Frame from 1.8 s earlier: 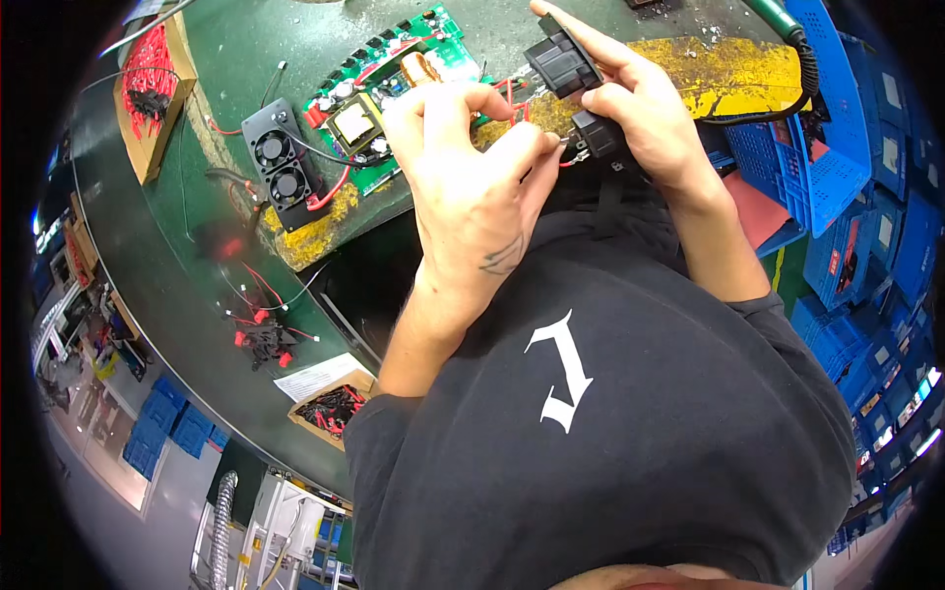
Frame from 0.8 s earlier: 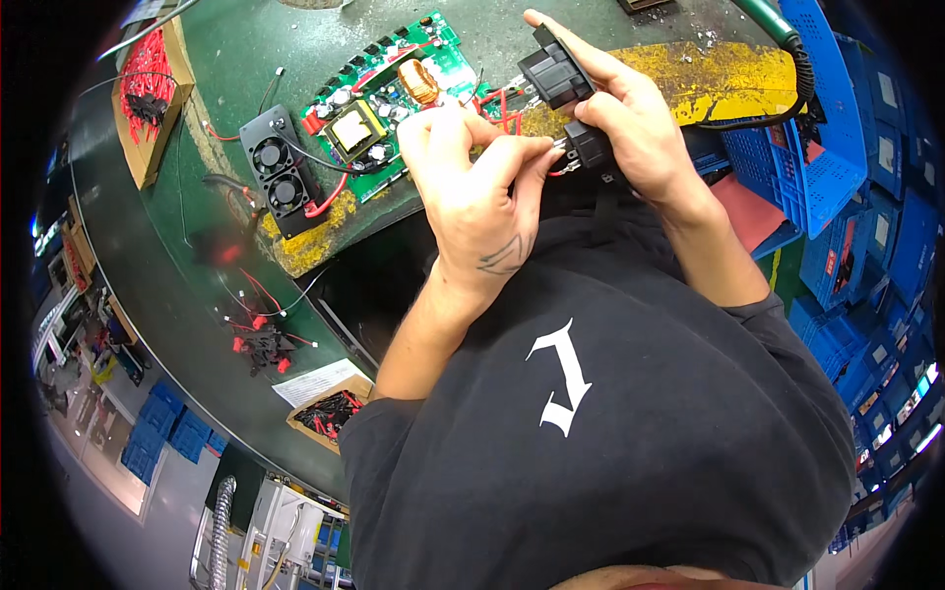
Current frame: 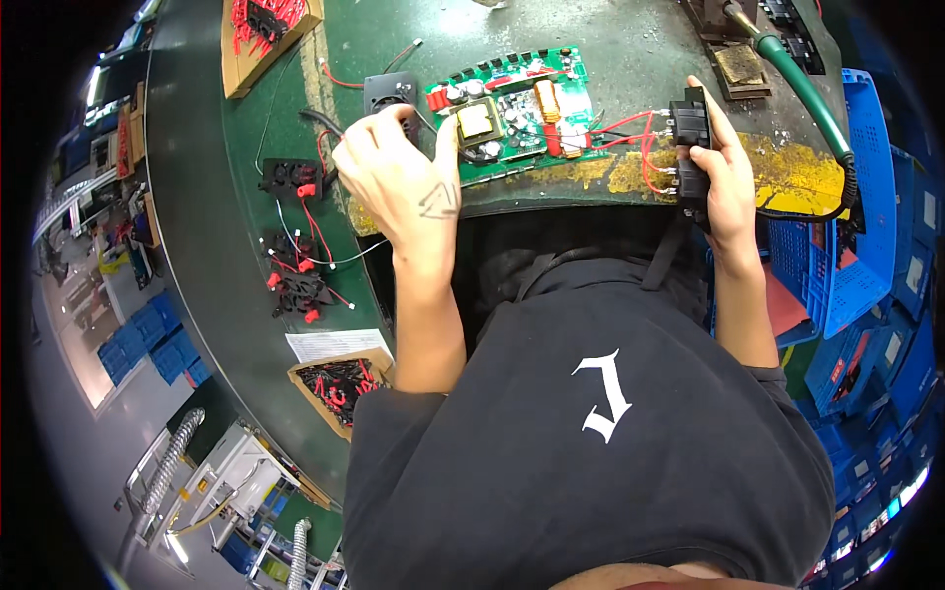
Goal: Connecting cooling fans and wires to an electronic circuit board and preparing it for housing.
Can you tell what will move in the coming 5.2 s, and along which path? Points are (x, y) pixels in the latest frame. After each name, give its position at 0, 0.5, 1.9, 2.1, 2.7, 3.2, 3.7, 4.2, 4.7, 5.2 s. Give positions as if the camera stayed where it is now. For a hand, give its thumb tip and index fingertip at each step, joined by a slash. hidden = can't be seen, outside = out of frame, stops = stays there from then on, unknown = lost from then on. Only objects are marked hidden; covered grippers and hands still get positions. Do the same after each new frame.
black socket panel: (691, 150) (688, 150) (670, 136) (654, 127) (649, 120) (653, 128) (658, 135) (656, 135) (648, 131) (638, 139)
left hand: (442, 122)/(407, 109) (456, 134)/(470, 111) (527, 159)/(528, 152) (546, 178)/(549, 163) (570, 149)/(564, 128) (523, 149)/(502, 133) (479, 228)/(475, 204) (522, 191)/(521, 183) (553, 181)/(551, 169) (579, 198)/(591, 181)
right hand: (689, 149)/(688, 81) (690, 147)/(683, 82) (669, 132)/(653, 69) (651, 118)/(634, 60) (646, 110)/(624, 58) (655, 119)/(632, 65) (660, 123)/(639, 66) (659, 121)/(638, 65) (647, 114)/(631, 59) (646, 117)/(643, 67)

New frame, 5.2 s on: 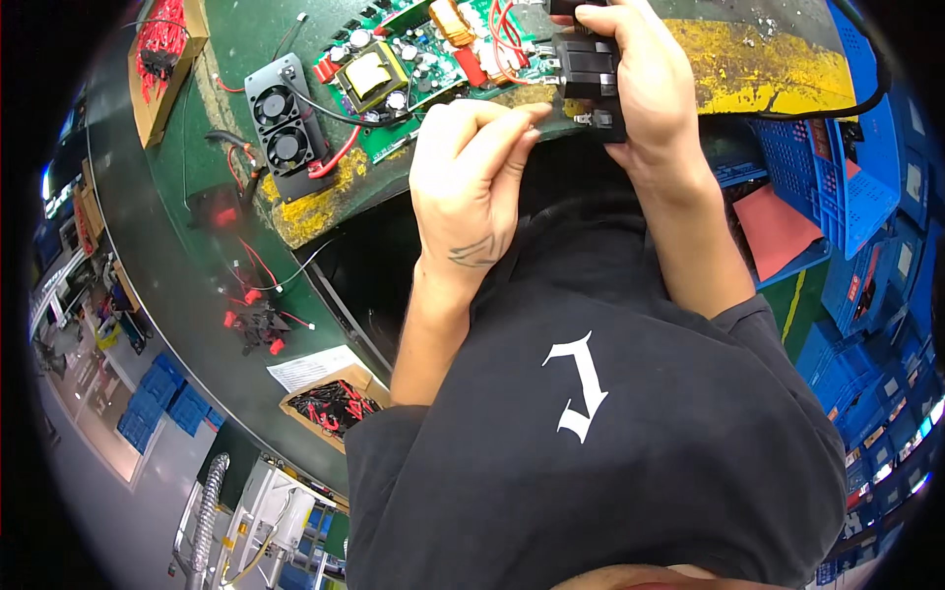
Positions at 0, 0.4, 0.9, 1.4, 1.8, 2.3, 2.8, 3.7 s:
black socket panel: (591, 44) (594, 60) (579, 87) (566, 93) (545, 99) (552, 99) (559, 98) (560, 100)
left hand: (530, 134)/(538, 107) (514, 131)/(508, 99) (523, 121)/(503, 92) (507, 122)/(504, 116) (507, 125)/(505, 119) (518, 129)/(510, 120) (523, 128)/(516, 116) (525, 128)/(517, 115)
right hand: (592, 10)/outside (595, 9)/outside (598, 23)/outside (585, 37)/(560, 1) (568, 45)/(546, 36) (579, 22)/outside (576, 22)/outside (569, 22)/outside

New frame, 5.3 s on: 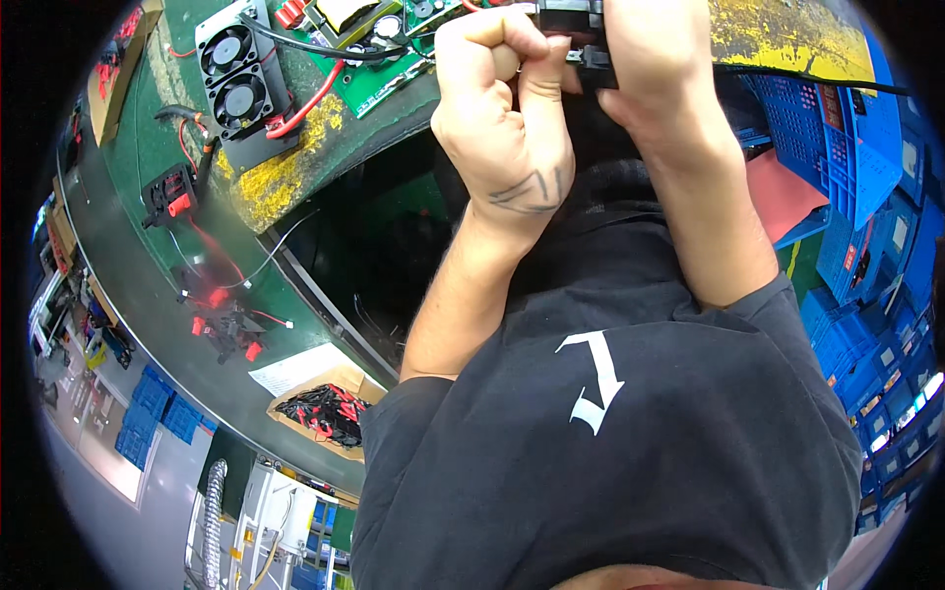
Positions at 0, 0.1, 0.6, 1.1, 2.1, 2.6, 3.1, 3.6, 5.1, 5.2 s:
black socket panel: (579, 21) (605, 19) outside (627, 7) (605, 16) (604, 21) (603, 22) (600, 24) (570, 20) (580, 21)
left hand: (546, 46)/(510, 38) (551, 59)/(513, 23) (512, 84)/(471, 39) (553, 80)/(558, 48) (559, 74)/(561, 48) (571, 74)/(570, 48) (558, 76)/(560, 49) (570, 73)/(572, 48) (575, 80)/(572, 54) (571, 83)/(571, 56)

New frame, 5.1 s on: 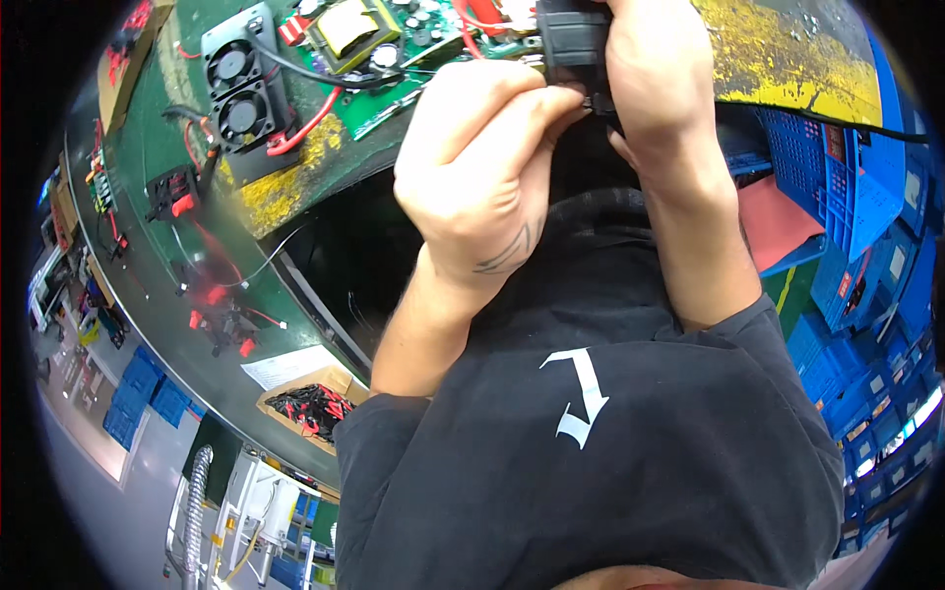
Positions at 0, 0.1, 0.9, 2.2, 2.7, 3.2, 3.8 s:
black socket panel: (576, 41) (586, 43) (595, 15) (275, 346) hidden hidden hidden
green circuit board with wires: (396, 35) (396, 35) (379, 6) (206, 449) (206, 449) hidden hidden
black dual-fan panel: (244, 94) (244, 94) (232, 68) (191, 494) (191, 494) hidden hidden
green circuit board with wires: (100, 184) (100, 184) (100, 184) (100, 184) (100, 184) (132, 298) (117, 280)
black dual-fan panel: (115, 239) (115, 239) (115, 239) (115, 239) (159, 315) (76, 381) hidden
left hand: (568, 116)/(565, 93) (564, 119)/(564, 95) (272, 72)/(230, 93) (250, 414)/(251, 424) (167, 287)/(175, 292) (91, 344)/(99, 347) unknown
right hand: outside outside outside (226, 402)/(208, 351) (313, 223)/(318, 133) (314, 233)/(293, 202) (267, 115)/(274, 208)

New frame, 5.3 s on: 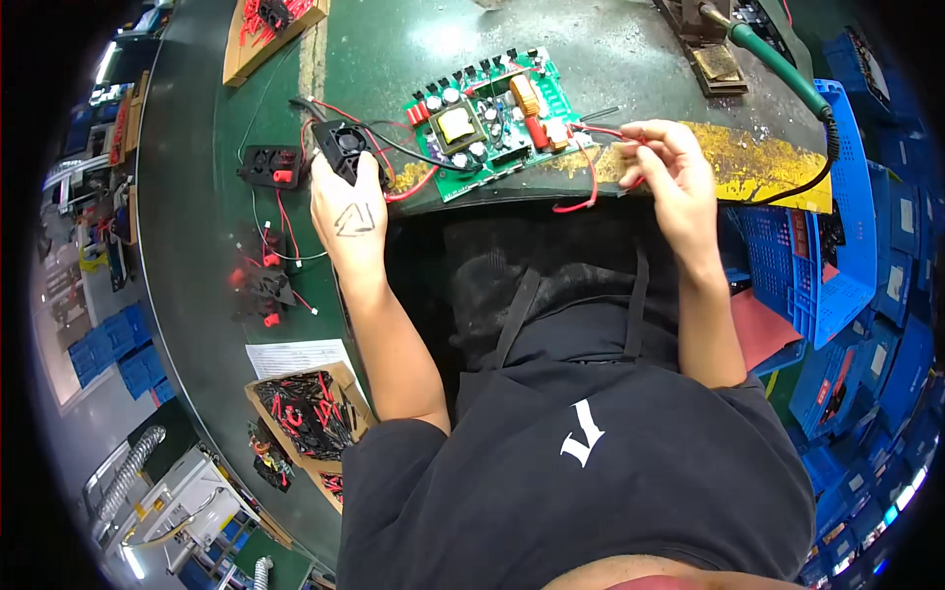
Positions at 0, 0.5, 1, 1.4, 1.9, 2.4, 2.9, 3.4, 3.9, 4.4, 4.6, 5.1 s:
black socket panel: hidden hidden (832, 253) (832, 253) (826, 251) (873, 242) (853, 254) (654, 158) (642, 130) (624, 104) (652, 103) (647, 115)
left hand: (366, 153)/(332, 145) (621, 159)/(618, 138) (546, 130)/(555, 146) (543, 133)/(543, 150) (531, 128)/(532, 152) (549, 131)/(554, 152) (569, 131)/(581, 140) (610, 138)/(621, 140) (641, 142)/(635, 142) (619, 111)/(628, 124) (611, 115)/(615, 87) (598, 124)/(604, 110)
right hand: (634, 151)/(627, 130) (642, 157)/(644, 128) (847, 349)/(819, 329) (786, 273)/(804, 269) (789, 277)/(807, 269) (844, 291)/(848, 271) (847, 291)/(869, 269) (689, 193)/(665, 173) (669, 157)/(675, 85) (639, 114)/(610, 77) (660, 99)/(649, 50) (656, 111)/(638, 65)

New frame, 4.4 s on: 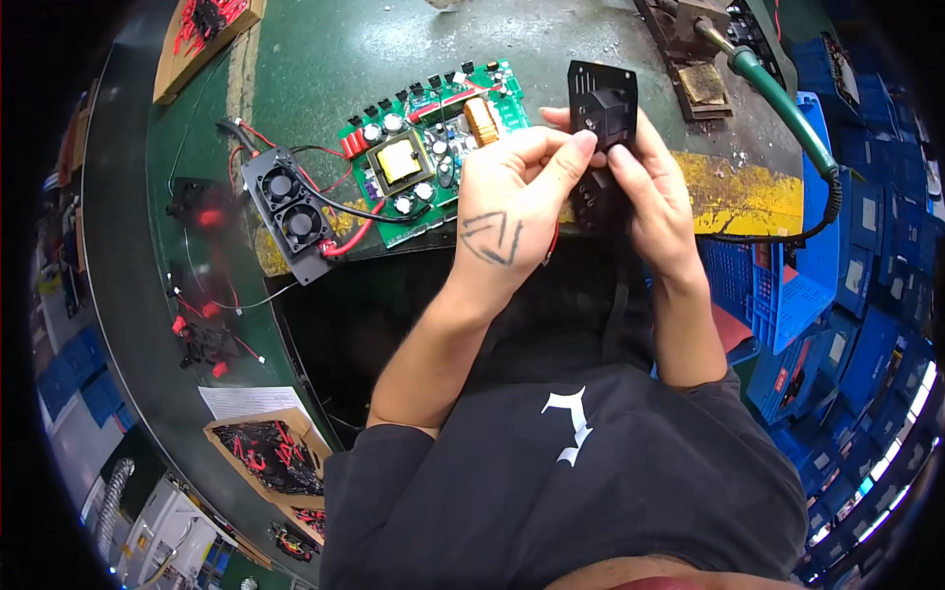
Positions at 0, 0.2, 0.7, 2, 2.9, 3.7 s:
black socket panel: (602, 140) (634, 136) (622, 144) (621, 152) (622, 156) (631, 145)
left hand: (593, 143)/(600, 155) (582, 147)/(588, 109) (566, 157)/(573, 138) (569, 162)/(581, 145) (567, 166)/(561, 150) (569, 166)/(574, 143)
right hand: (615, 146)/(581, 96) (641, 128)/(631, 65) (636, 142)/(615, 81) (635, 149)/(611, 82) (634, 162)/(612, 90) (658, 149)/(636, 79)

